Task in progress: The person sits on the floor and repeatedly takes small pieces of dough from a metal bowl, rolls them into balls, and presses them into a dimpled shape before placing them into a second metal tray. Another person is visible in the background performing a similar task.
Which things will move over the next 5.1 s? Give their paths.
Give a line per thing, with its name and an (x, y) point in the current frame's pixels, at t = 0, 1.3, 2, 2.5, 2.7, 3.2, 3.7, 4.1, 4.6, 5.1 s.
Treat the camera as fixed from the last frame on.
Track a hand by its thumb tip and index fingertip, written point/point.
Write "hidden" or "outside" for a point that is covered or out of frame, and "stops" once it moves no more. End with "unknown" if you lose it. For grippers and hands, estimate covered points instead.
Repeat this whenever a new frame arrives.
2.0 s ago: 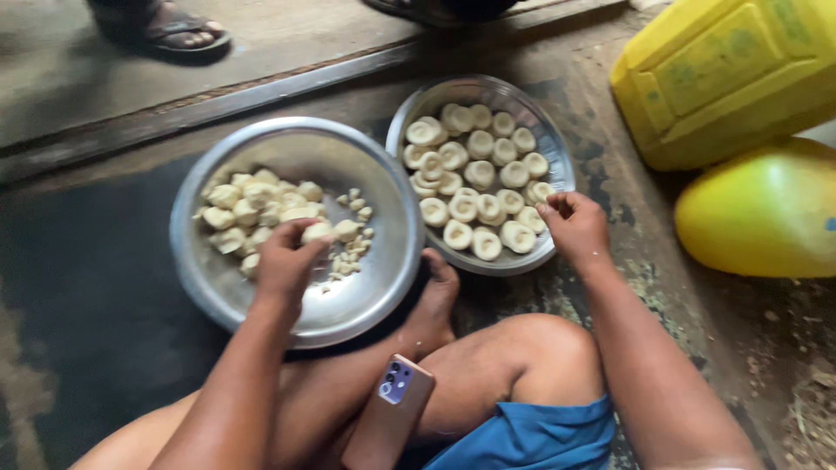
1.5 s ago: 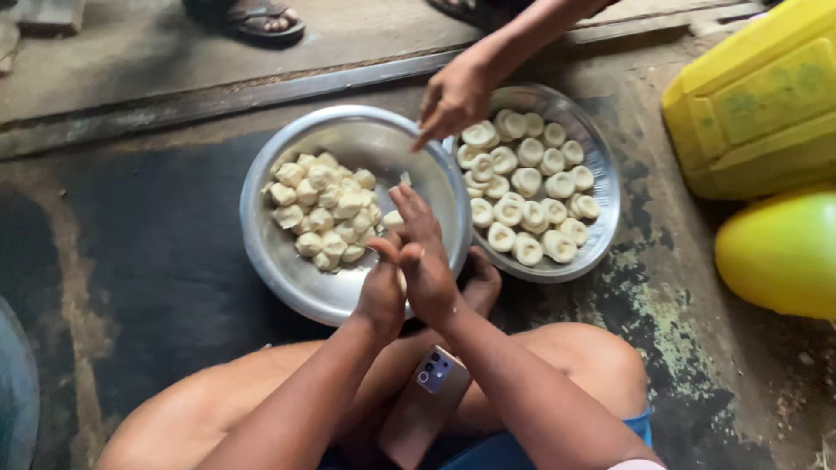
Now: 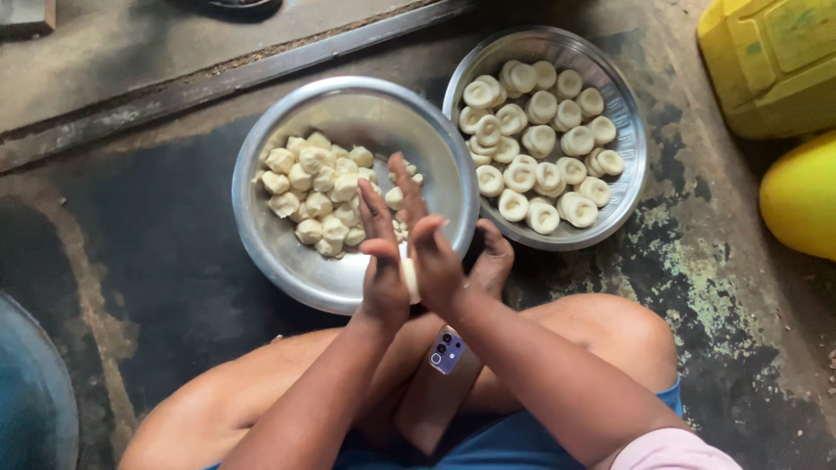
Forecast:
pale dough piece: (410, 278) (389, 228) (359, 275) (415, 334) (412, 328) (468, 248) (645, 187) (635, 181) stops
pale dough piece: hidden hidden hidden hidden hidden hidden hidden hidden (412, 218) (399, 265)
left hand: (397, 240)/(367, 183) (345, 216)/(407, 214) (314, 214)/(367, 202) (410, 255)/(436, 229) (407, 237)/(417, 210) (364, 209)/(340, 201) (332, 227)/(325, 216) (342, 229)/(337, 221) (399, 209)/(395, 220) (344, 211)/(410, 207)
right hand: (427, 221)/(398, 172) (399, 254)/(406, 204) (378, 297)/(364, 270) (388, 294)/(378, 228) (403, 284)/(388, 213) (456, 250)/(456, 226) (621, 189)/(637, 181) (628, 171)/(643, 168) (438, 240)/(436, 198) (390, 276)/(390, 253)

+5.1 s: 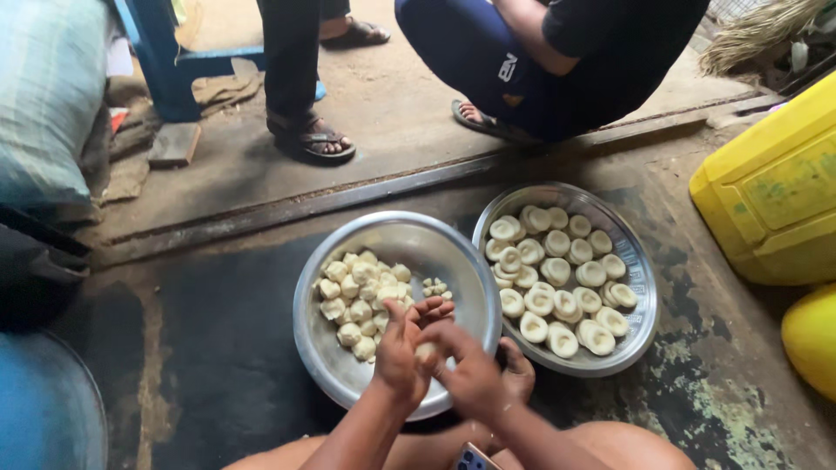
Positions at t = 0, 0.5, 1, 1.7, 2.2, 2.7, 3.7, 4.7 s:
pale dough piece: (426, 352) (436, 362) (441, 361) (448, 359) (439, 388) (440, 382) (433, 384) (445, 376)
left hand: (385, 303)/(438, 304) (396, 346)/(425, 282) (385, 342)/(413, 280) (401, 340)/(431, 280) (396, 343)/(423, 289) (394, 333)/(432, 283) (386, 325)/(442, 297) (397, 336)/(435, 286)
right hand: (418, 360)/(420, 341) (483, 341)/(441, 312) (522, 338)/(449, 302) (510, 323)/(477, 285) (507, 326)/(476, 287) (506, 324)/(476, 285) stops

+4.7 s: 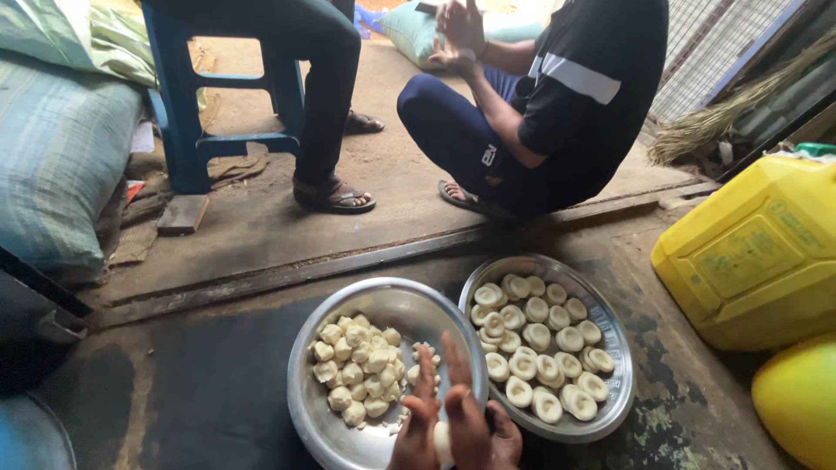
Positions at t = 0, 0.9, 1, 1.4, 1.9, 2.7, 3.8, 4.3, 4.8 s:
pale dough piece: (441, 441) (425, 395) (425, 391) (396, 414) outside (453, 405) (604, 351) stops
pale dough piece: hidden hidden hidden hidden hidden hidden hidden (427, 390) (438, 415)
left hand: (396, 397)/(432, 351) (395, 384)/(435, 375) (395, 385)/(430, 371) (355, 377)/(387, 360) (450, 404)/(492, 391) (381, 353)/(376, 354) (373, 398)/(377, 399) (417, 392)/(415, 387) (432, 409)/(432, 433)
right hand: (494, 390)/(468, 351) (423, 425)/(426, 383) (425, 410)/(429, 376) (405, 457)/(395, 412) (430, 454)/(412, 393) (439, 424)/(440, 406) (612, 353)/(621, 347) (462, 399)/(459, 366) (426, 440)/(425, 404)

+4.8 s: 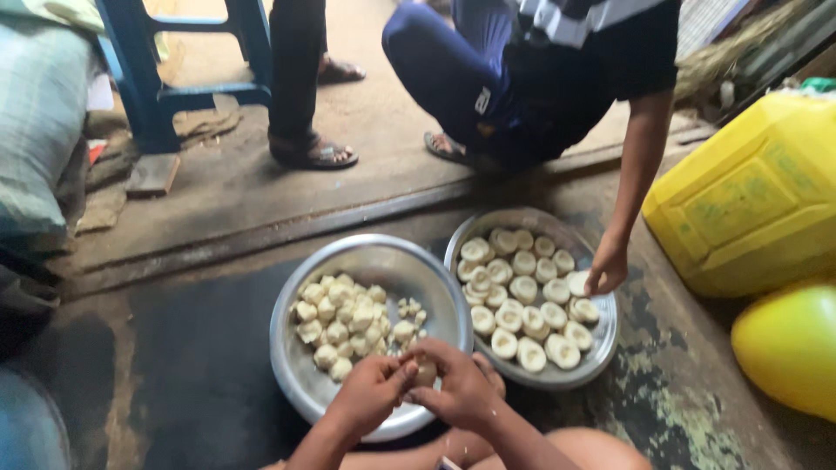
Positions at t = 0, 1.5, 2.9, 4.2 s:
pale dough piece: (421, 371) (412, 410) (436, 391) (389, 378)
left hand: (415, 365)/(415, 387) (370, 373)/(402, 324) (420, 366)/(404, 317) (355, 330)/(400, 317)
right hand: (408, 396)/(407, 362) (484, 356)/(448, 331) (455, 370)/(427, 318) (404, 401)/(393, 374)

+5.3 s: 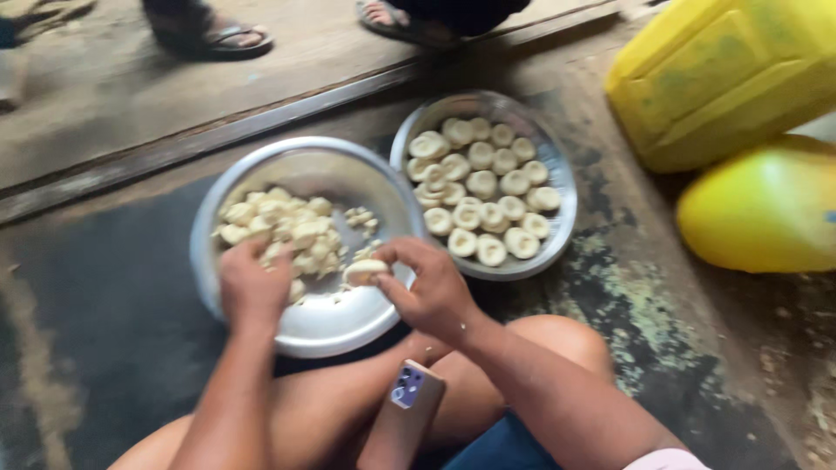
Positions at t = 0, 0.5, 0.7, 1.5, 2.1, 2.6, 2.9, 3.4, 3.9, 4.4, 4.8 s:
pale dough piece: (366, 272) (538, 201) (546, 196) stops
pale dough piece: hidden hidden hidden (358, 273) (394, 274) (367, 305) (382, 303) (369, 311) (366, 315) (379, 309) (380, 302)
left hand: (288, 248)/(263, 242) (272, 274)/(264, 273) (274, 278)/(265, 273) (349, 257)/(347, 267) (371, 265)/(368, 293) (323, 248)/(357, 231) (394, 256)/(363, 226) (340, 287)/(335, 227) (366, 285)/(344, 236) (343, 276)/(332, 232) (338, 270)/(327, 229)
right hand: (382, 282)/(382, 263) (543, 199)/(551, 191) (553, 196)/(562, 189) (346, 300)/(338, 251) (378, 288)/(380, 280) (376, 273)/(363, 266) (435, 257)/(404, 237) (444, 262)/(393, 235) (440, 255)/(387, 234) (438, 259)/(408, 245) (433, 259)/(410, 243)

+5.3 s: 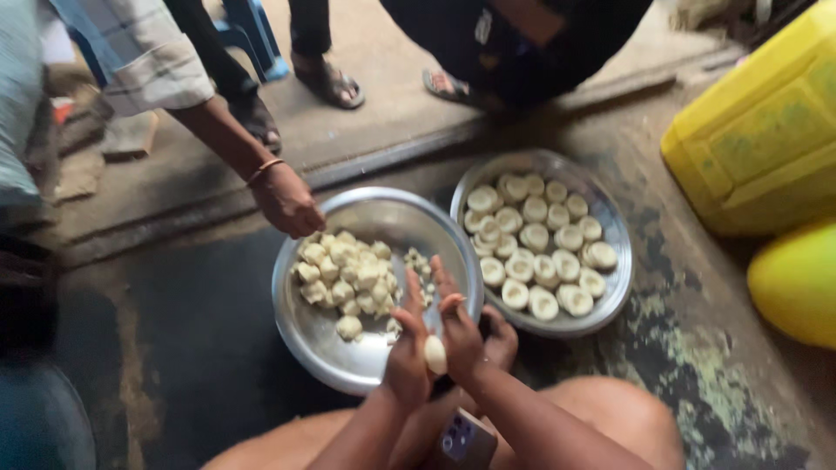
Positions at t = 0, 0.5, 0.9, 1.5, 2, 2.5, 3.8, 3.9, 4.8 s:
pale dough piece: (435, 354) (408, 296) (392, 325) (427, 383) (383, 338) (504, 247) (539, 235) stops
pale dough piece: hidden hidden hidden hidden hidden hidden (423, 303) (426, 302) (410, 342)
left hand: (393, 313)/(417, 278) (374, 288)/(419, 282) (344, 291)/(379, 276) (448, 327)/(445, 296) (368, 279)/(394, 273) (341, 312)/(329, 311) (407, 295)/(406, 308) (405, 296)/(409, 320) (370, 296)/(408, 279)
right hand: (468, 304)/(454, 281) (413, 319)/(417, 279) (395, 351)/(392, 318) (408, 359)/(391, 298) (393, 310)/(381, 311) (511, 258)/(517, 250) (408, 324)/(400, 290) (412, 323)/(407, 294) (421, 337)/(409, 309)

